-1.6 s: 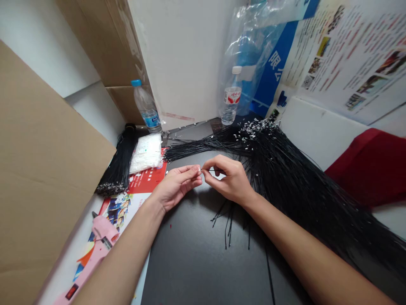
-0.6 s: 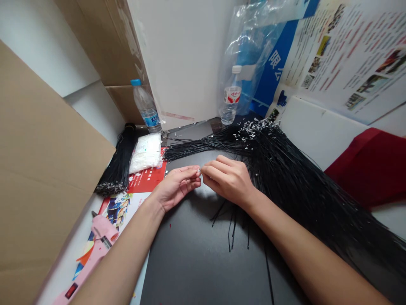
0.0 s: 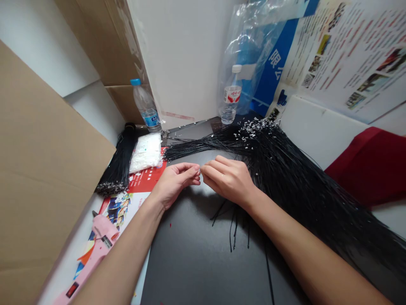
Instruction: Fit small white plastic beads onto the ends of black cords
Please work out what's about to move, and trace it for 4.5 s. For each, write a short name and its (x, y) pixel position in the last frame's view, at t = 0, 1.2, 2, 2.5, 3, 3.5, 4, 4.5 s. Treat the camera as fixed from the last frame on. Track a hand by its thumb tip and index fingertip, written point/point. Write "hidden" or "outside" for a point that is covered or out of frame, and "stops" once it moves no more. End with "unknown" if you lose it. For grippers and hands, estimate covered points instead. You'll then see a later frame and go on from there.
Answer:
left hand: (203, 168)/(202, 170) (201, 168)/(199, 172) (199, 166)/(196, 165) (200, 165)/(194, 164) (197, 164)/(193, 163) stops
right hand: (203, 170)/(207, 177) (202, 170)/(203, 175) (202, 169)/(198, 169) (201, 172)/(199, 173) (204, 170)/(203, 173) (204, 168)/(204, 172) (204, 167)/(206, 173) (204, 168)/(198, 170)

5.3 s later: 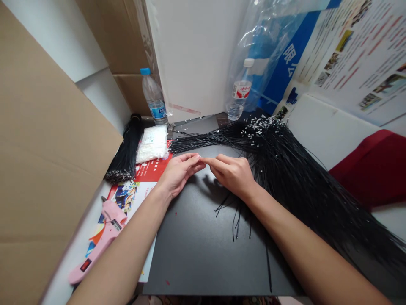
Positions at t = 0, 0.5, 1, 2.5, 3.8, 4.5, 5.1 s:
black cord with white tip: (202, 158) (205, 159) (206, 162) (206, 161) (209, 161) (208, 164) (208, 164)
left hand: (201, 156)/(199, 157) (203, 155)/(198, 154) (205, 157)/(200, 157) (203, 159)/(203, 158) (210, 161)/(207, 161) stops
right hand: (212, 162)/(200, 160) (206, 165)/(206, 159) (207, 164)/(207, 165) (209, 163)/(205, 163) (208, 160)/(208, 164) (207, 165)/(208, 169) (207, 167)/(208, 171)

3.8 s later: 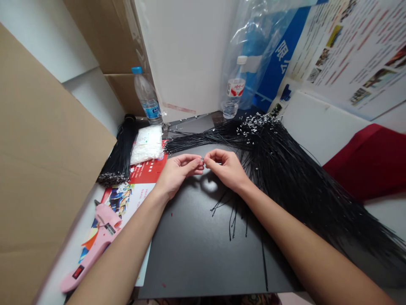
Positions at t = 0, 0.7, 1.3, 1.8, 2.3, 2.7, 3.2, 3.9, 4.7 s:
right hand: (203, 159)/(203, 163) (202, 164)/(203, 168) (202, 166)/(203, 170) (202, 166)/(204, 170) (203, 165)/(203, 171) (202, 164)/(204, 171) (204, 164)/(204, 170) stops

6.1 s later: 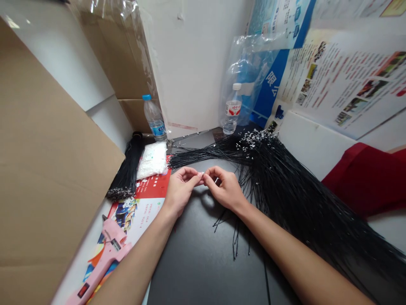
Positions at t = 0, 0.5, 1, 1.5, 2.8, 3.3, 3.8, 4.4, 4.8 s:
black cord with white tip: (204, 175) (204, 177) (205, 176) (204, 177) (196, 164) (341, 113) hidden hidden hidden
black cord with white tip: hidden hidden hidden hidden hidden hidden hidden (224, 121) (201, 161)
left hand: (207, 174)/(197, 175) (206, 174)/(197, 174) (208, 177)/(200, 175) (208, 179)/(199, 177) (176, 154)/(177, 160) (188, 159)/(188, 168) (194, 177)/(196, 181) (196, 177)/(197, 180) (191, 164)/(192, 161)
right hand: (204, 176)/(204, 179) (205, 178)/(205, 181) (206, 179)/(205, 182) (205, 180)/(204, 183) (205, 165)/(201, 168) (282, 63)/(282, 69) (223, 147)/(225, 149) (226, 122)/(224, 128) (209, 163)/(206, 167)

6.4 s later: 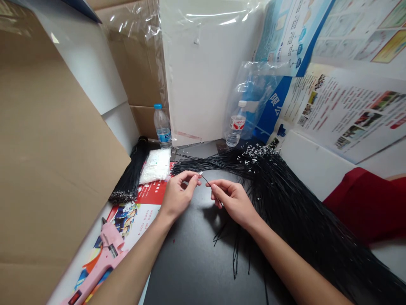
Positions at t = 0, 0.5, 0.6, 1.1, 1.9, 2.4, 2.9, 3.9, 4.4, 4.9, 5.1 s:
black cord with white tip: (208, 184) (205, 184) (205, 184) (205, 184) (208, 184) (212, 190) (213, 190) (214, 190) (214, 190) (215, 187) (214, 186)
left hand: (199, 176)/(201, 177) (199, 174)/(198, 179) (198, 173)/(197, 177) (202, 175)/(200, 179) (210, 180)/(208, 186) (210, 183)/(209, 187) (211, 192)/(214, 196) (213, 190)/(213, 193) stops
right hand: (209, 185)/(204, 187) (208, 188)/(204, 190) (208, 188)/(204, 190) (207, 188)/(205, 189) (208, 186)/(209, 188) (211, 186)/(213, 190) (211, 186)/(214, 191) (213, 191)/(215, 197) (213, 189)/(216, 197) (212, 189)/(216, 194) (212, 188)/(214, 193)

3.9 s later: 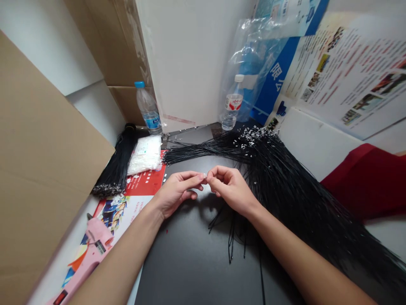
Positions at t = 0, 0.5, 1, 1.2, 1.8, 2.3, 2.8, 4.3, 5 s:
black cord with white tip: (207, 177) (207, 177) (208, 173) (208, 173) (206, 175) (207, 176) (206, 175) (272, 129) hidden
left hand: (206, 177)/(207, 180) (208, 176)/(207, 178) (207, 173)/(206, 176) (206, 173)/(206, 177) (207, 172)/(206, 176) (210, 175)/(207, 179) (208, 175)/(207, 179) (199, 169)/(196, 176) (197, 179)/(198, 184)
right hand: (206, 179)/(209, 184) (206, 177)/(210, 184) (205, 176)/(209, 181) (205, 175)/(207, 180) (206, 177)/(207, 181) (207, 179)/(207, 183) (205, 179)/(205, 182) (268, 127)/(272, 128) (214, 149)/(213, 150)

